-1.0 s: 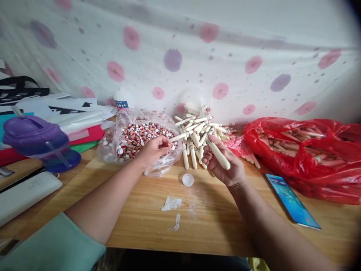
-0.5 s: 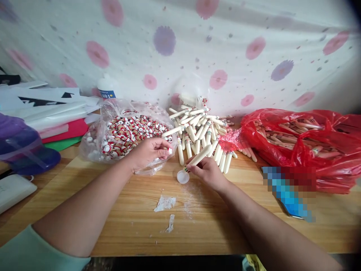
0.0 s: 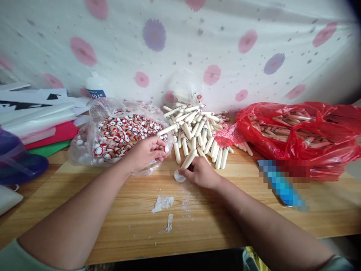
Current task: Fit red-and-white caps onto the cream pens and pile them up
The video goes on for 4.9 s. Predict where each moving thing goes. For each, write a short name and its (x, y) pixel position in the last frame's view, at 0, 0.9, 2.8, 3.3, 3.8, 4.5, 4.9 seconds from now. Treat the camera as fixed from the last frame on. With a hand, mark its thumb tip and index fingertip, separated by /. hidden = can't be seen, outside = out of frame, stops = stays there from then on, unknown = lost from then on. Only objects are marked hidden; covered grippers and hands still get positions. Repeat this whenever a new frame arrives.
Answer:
cream pen: (188, 160) (210, 149) hidden hidden hidden hidden hidden
red-and-white cap: (166, 149) (178, 158) hidden hidden hidden hidden hidden
cream pen: hidden hidden hidden (216, 157) (209, 147) (189, 161) (190, 159)
left hand: (168, 153)/(166, 149) (181, 160)/(176, 161) (140, 133)/(141, 137) (151, 138)/(152, 133) (166, 146)/(164, 144) stops
right hand: (180, 170)/(182, 173) (196, 153)/(195, 152) (266, 112)/(266, 118) (216, 135)/(204, 129) (199, 151)/(189, 155) (180, 171)/(183, 173) (180, 172)/(184, 173)

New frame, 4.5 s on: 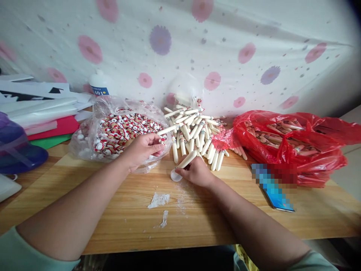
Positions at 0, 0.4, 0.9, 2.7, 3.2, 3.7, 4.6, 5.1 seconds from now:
cream pen: (187, 161) (187, 160) (209, 148) hidden hidden hidden hidden hidden
red-and-white cap: (162, 142) (162, 141) (172, 151) hidden hidden hidden hidden hidden
cream pen: (168, 129) (168, 129) (168, 129) (168, 129) (168, 129) (168, 129) (176, 121) hidden
left hand: (167, 146)/(165, 144) (166, 145)/(163, 144) (174, 154)/(170, 151) (143, 138)/(143, 137) (138, 145)/(137, 144) (137, 148)/(136, 149) (145, 139)/(148, 133) (152, 138)/(150, 139)
right hand: (177, 170)/(180, 172) (178, 171)/(181, 172) (198, 150)/(196, 151) (215, 130)/(216, 123) (261, 127)/(265, 125) (280, 110)/(286, 109) (175, 129)/(178, 130) (213, 128)/(215, 130)

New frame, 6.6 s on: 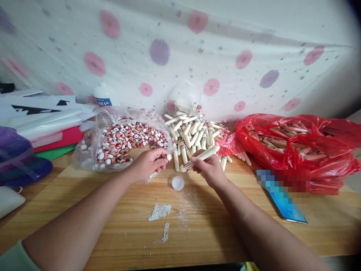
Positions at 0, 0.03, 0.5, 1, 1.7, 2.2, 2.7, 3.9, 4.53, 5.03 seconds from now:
red-and-white cap: (169, 157) (170, 158) (178, 166) (177, 169) hidden hidden hidden hidden hidden hidden
cream pen: hidden hidden hidden hidden hidden hidden hidden (189, 165) (203, 156) (202, 163)
red-and-white cap: hidden hidden hidden hidden hidden hidden hidden (164, 153) (174, 165) (174, 168)
left hand: (170, 160)/(167, 164) (171, 161)/(168, 165) (179, 170)/(175, 174) (176, 171)/(175, 175) (139, 151)/(141, 151) unknown
right hand: (190, 159)/(192, 164) (194, 155)/(195, 160) (198, 154)/(198, 157) (190, 163)/(190, 165) (236, 128)/(231, 124) unknown

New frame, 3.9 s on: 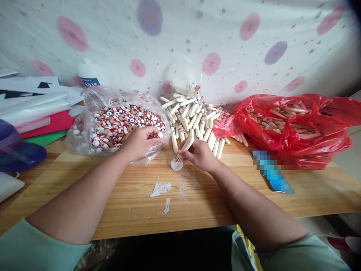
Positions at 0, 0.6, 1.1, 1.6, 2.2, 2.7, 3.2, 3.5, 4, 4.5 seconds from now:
cream pen: (186, 147) (201, 136) (199, 143) (191, 143) hidden hidden hidden hidden hidden hidden
red-and-white cap: (161, 135) (171, 147) (171, 149) (168, 148) hidden hidden hidden hidden hidden hidden
cream pen: hidden hidden hidden hidden hidden hidden hidden (243, 114) (203, 140) (186, 149)
left hand: (163, 140)/(160, 139) (171, 151)/(171, 152) (170, 153)/(169, 156) (169, 150)/(166, 151) (131, 133)/(134, 132) unknown
right hand: (178, 153)/(180, 154) (199, 133)/(196, 136) (190, 144)/(187, 142) (186, 146)/(185, 143) (244, 110)/(244, 108) unknown

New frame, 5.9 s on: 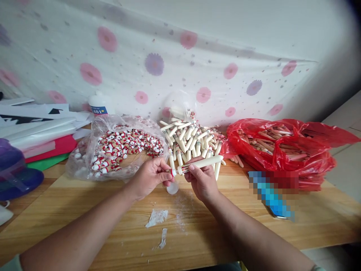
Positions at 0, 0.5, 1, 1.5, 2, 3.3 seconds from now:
cream pen: (201, 163) (195, 159) hidden hidden hidden hidden
cream pen: hidden hidden hidden hidden (210, 154) (200, 162)
red-and-white cap: hidden hidden hidden hidden (151, 153) (168, 169)
left hand: (177, 174)/(168, 172) (173, 169)/(168, 167) (130, 157)/(134, 152) (131, 155)/(135, 156) (154, 151)/(151, 155) (169, 172)/(163, 179)
right hand: (189, 165)/(189, 166) (192, 157)/(189, 159) (238, 134)/(233, 132) (275, 116)/(269, 119) (197, 164)/(197, 161) (191, 161)/(191, 166)

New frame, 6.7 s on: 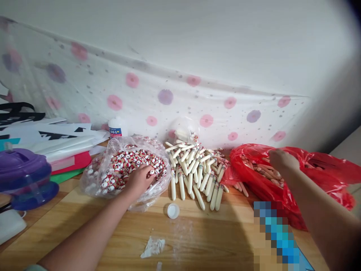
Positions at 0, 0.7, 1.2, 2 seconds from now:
cream pen: hidden (196, 195) (184, 196) (200, 187)
red-and-white cap: (152, 172) (164, 180) (165, 180) (169, 187)
left hand: (154, 174)/(154, 175) (164, 182)/(168, 176) (164, 183)/(161, 189) (168, 189)/(170, 190)

